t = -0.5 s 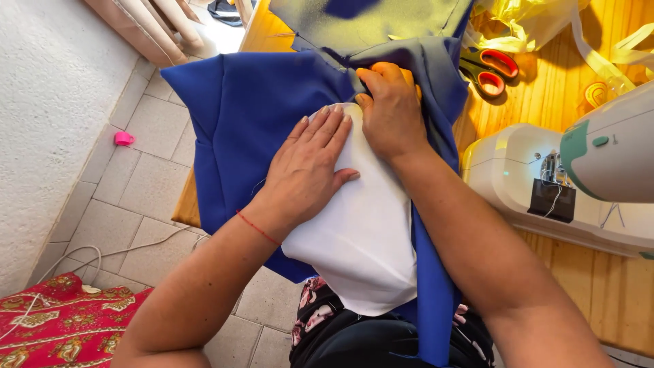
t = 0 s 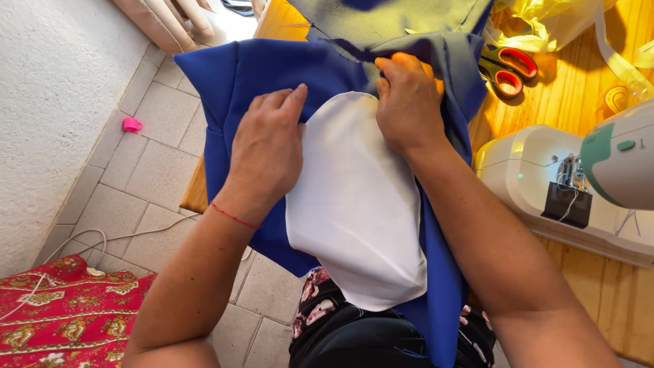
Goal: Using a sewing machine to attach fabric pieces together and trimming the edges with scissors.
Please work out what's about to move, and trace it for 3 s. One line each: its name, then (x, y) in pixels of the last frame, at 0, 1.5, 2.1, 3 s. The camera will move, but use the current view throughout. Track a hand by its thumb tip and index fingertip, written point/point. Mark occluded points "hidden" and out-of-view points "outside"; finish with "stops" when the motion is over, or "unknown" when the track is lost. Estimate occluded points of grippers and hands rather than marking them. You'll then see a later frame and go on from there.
left hand: (299, 127)/(304, 91) (336, 136)/(348, 90) (375, 173)/(369, 107) (362, 98)/(366, 84)
right hand: (379, 86)/(373, 63) (390, 97)/(375, 70) (399, 90)/(396, 63) (385, 98)/(403, 64)

